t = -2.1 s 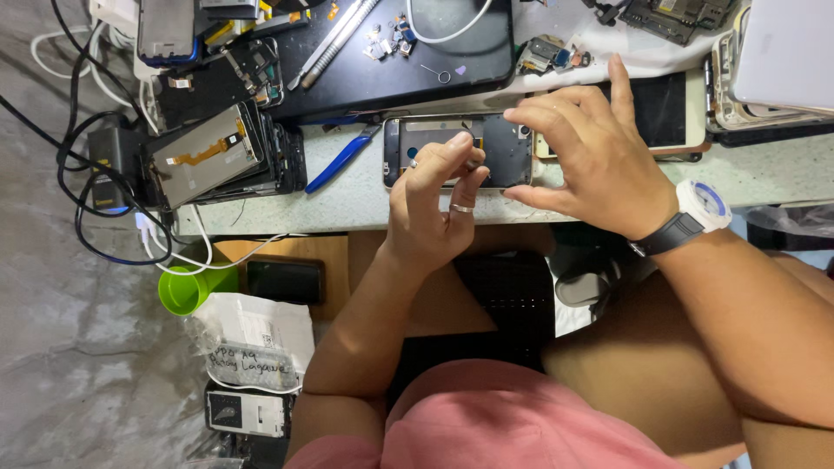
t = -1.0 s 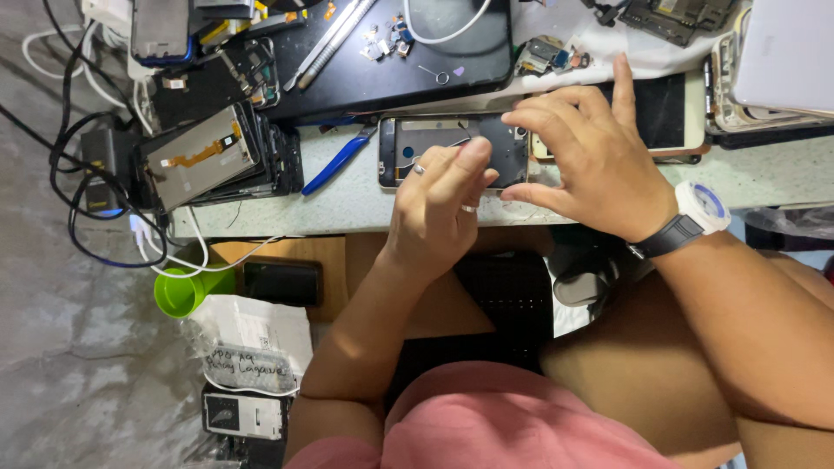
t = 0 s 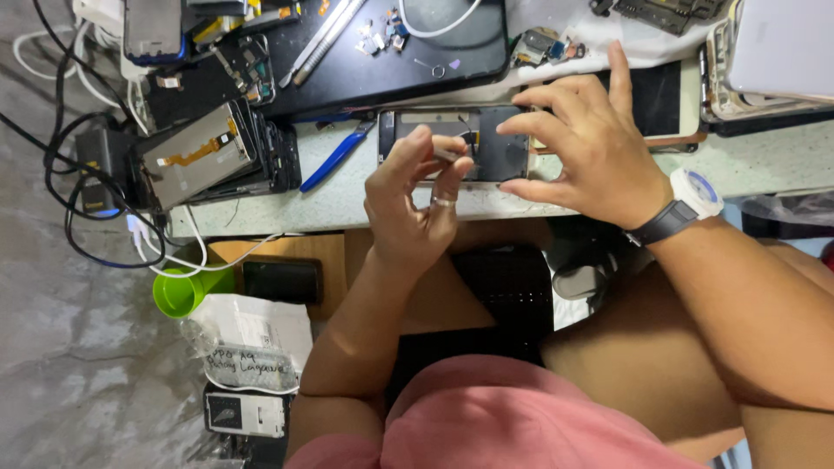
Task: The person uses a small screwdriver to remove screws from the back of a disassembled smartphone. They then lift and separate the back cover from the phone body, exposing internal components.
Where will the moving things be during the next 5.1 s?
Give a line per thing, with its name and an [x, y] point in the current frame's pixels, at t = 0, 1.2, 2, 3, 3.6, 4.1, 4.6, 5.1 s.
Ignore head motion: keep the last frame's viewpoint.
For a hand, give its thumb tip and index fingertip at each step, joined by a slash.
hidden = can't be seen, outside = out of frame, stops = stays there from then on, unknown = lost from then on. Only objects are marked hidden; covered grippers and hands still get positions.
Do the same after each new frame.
small silver screwdriver with red cap: [446, 154] hidden [459, 153] [468, 130] [465, 129] [463, 128] [469, 131] [476, 134]
left hand: [465, 163]/[419, 130] [481, 171]/[465, 152] [476, 153]/[459, 134] [477, 137]/[461, 101] [475, 149]/[490, 109] [483, 134]/[457, 103] [472, 145]/[480, 108] [477, 142]/[471, 104]
right hand: [507, 188]/[509, 130] [509, 188]/[511, 133] [509, 191]/[512, 129] [506, 192]/[510, 124] [507, 191]/[515, 128] [501, 195]/[511, 144] [484, 160]/[486, 134] [483, 163]/[486, 151]

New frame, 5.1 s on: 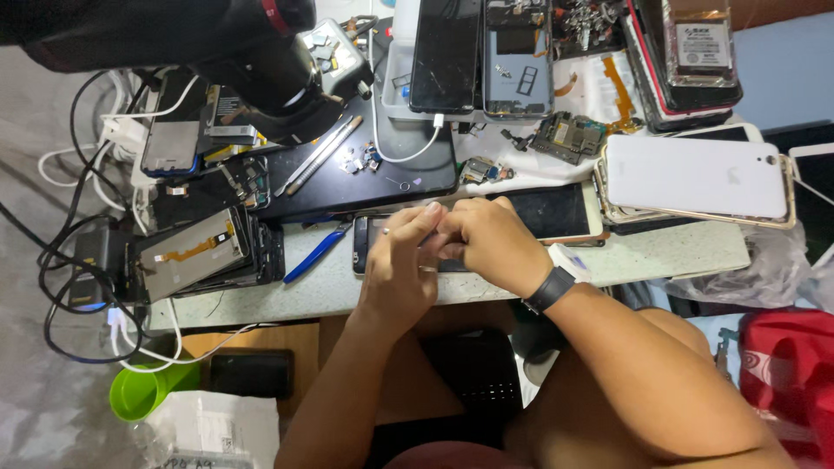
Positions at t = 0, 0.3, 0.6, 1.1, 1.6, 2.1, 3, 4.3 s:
small silver screwdriver with red cap: [435, 232] [423, 225] [427, 231] [423, 238] [425, 234] [426, 230] [413, 230] [400, 234]
left hand: [437, 237]/[431, 212] [423, 234]/[410, 199] [433, 237]/[425, 207] [434, 234]/[420, 209] [430, 234]/[421, 206] [432, 236]/[421, 209] [427, 238]/[406, 205] [419, 237]/[376, 213]
right hand: [442, 253]/[444, 244] [444, 256]/[442, 238] [444, 256]/[442, 237] [440, 252]/[446, 242] [447, 267]/[442, 247] [448, 268]/[441, 238] [450, 246]/[436, 233] [455, 231]/[453, 223]

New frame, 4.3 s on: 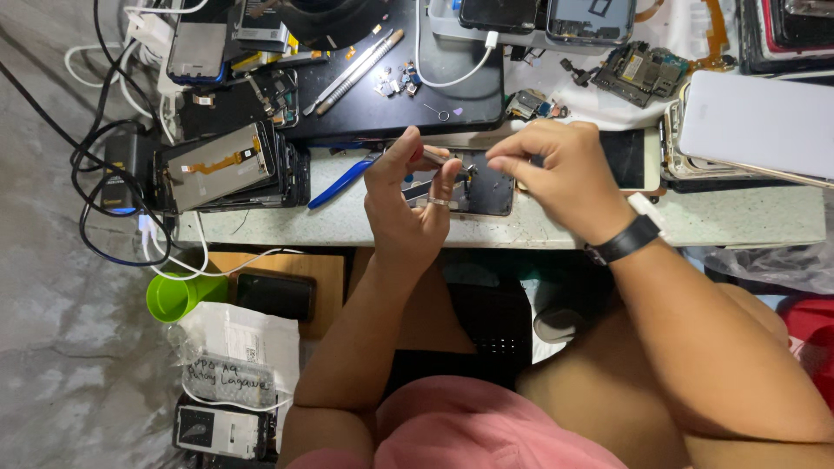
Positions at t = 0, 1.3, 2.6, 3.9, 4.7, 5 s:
small silver screwdriver with red cap: [437, 159] [461, 129] [470, 125] stops
left hand: [456, 166]/[413, 131] [467, 135]/[450, 97] [484, 132]/[463, 85] [485, 134]/[465, 90] [470, 135]/[455, 94] [464, 140]/[460, 86]
right hand: [497, 163]/[496, 155] [490, 209]/[496, 148] stops

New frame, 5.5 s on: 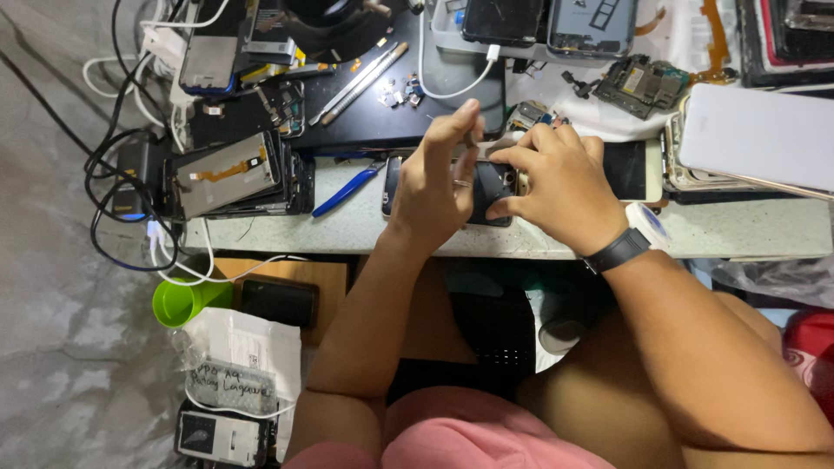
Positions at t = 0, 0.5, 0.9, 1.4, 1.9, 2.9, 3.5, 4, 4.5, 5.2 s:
small silver screwdriver with red cap: [470, 135] [454, 141] [435, 134] [440, 137] [490, 143] [520, 146] [521, 145] [521, 145] [510, 133] [511, 141]
left hand: [475, 150]/[468, 103] [472, 144]/[431, 109] [458, 140]/[405, 104] [465, 143]/[410, 108] [503, 150]/[479, 112] [516, 160]/[524, 121] [516, 159]/[527, 118] [510, 156]/[529, 113] [519, 142]/[513, 98] [518, 134]/[526, 93]
right hand: [490, 218]/[494, 161] [492, 188]/[496, 164] [504, 167]/[512, 166] [509, 156]/[520, 150] [512, 205]/[517, 163] [512, 204]/[522, 160] [511, 204]/[522, 161] [512, 206]/[524, 164] stops

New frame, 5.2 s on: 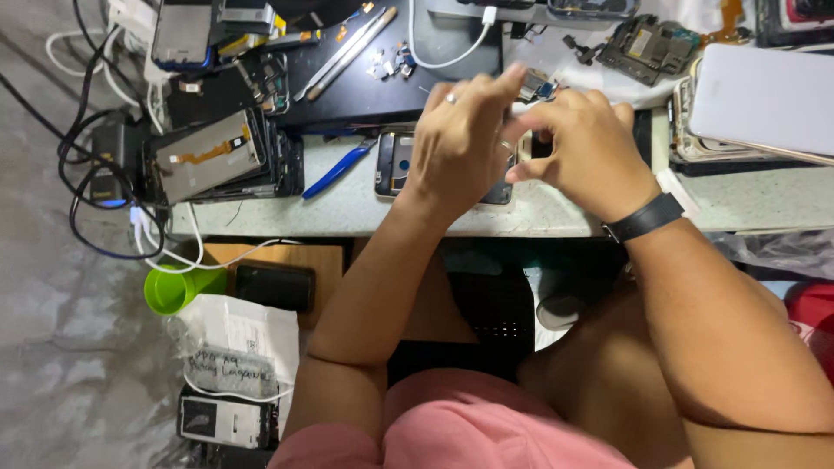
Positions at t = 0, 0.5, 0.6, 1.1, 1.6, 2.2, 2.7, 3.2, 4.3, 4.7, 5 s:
small silver screwdriver with red cap: [506, 115] [507, 109] [507, 106] [511, 109] [509, 109] [509, 108] [498, 105] [488, 103] [494, 105] stops
left hand: [513, 107]/[519, 60] [519, 126]/[510, 69] [522, 121]/[517, 65] [533, 124]/[518, 61] [533, 120]/[517, 64] [519, 118]/[520, 70] [520, 104]/[493, 56] [506, 101]/[477, 61] [514, 106]/[488, 65] stops
right hand: [511, 183]/[519, 144] [512, 182]/[517, 145] [511, 181]/[519, 141] [510, 182]/[520, 143] [507, 183]/[509, 145] [507, 180]/[516, 133] [513, 178]/[524, 136] [526, 158]/[527, 133] [523, 151]/[524, 134] stops

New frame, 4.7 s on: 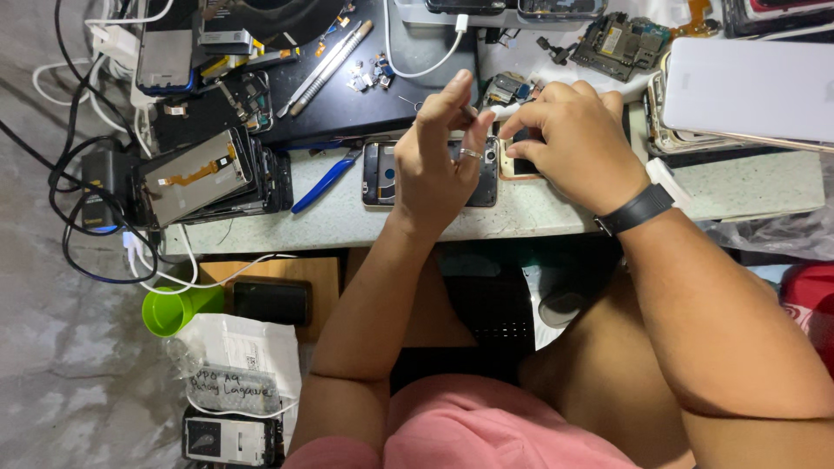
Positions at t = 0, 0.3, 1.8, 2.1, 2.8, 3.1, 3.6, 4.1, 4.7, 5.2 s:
small silver screwdriver with red cap: [472, 113] [472, 114] [443, 120] [453, 118] [468, 146] [489, 147] hidden hidden [488, 143] hidden
left hand: [489, 113]/[460, 75] [491, 113]/[463, 75] [466, 123]/[417, 83] [477, 129]/[427, 86] [479, 157]/[457, 117] [490, 164]/[483, 126] [495, 159]/[500, 123] [491, 165]/[504, 129] [509, 146]/[492, 106] [511, 153]/[491, 122]
right hand: [508, 153]/[506, 139] [506, 153]/[506, 138] [500, 138]/[505, 137] [496, 144]/[488, 138] [499, 197]/[494, 140] [498, 196]/[502, 144] [500, 196]/[496, 133] [497, 198]/[504, 141] stops

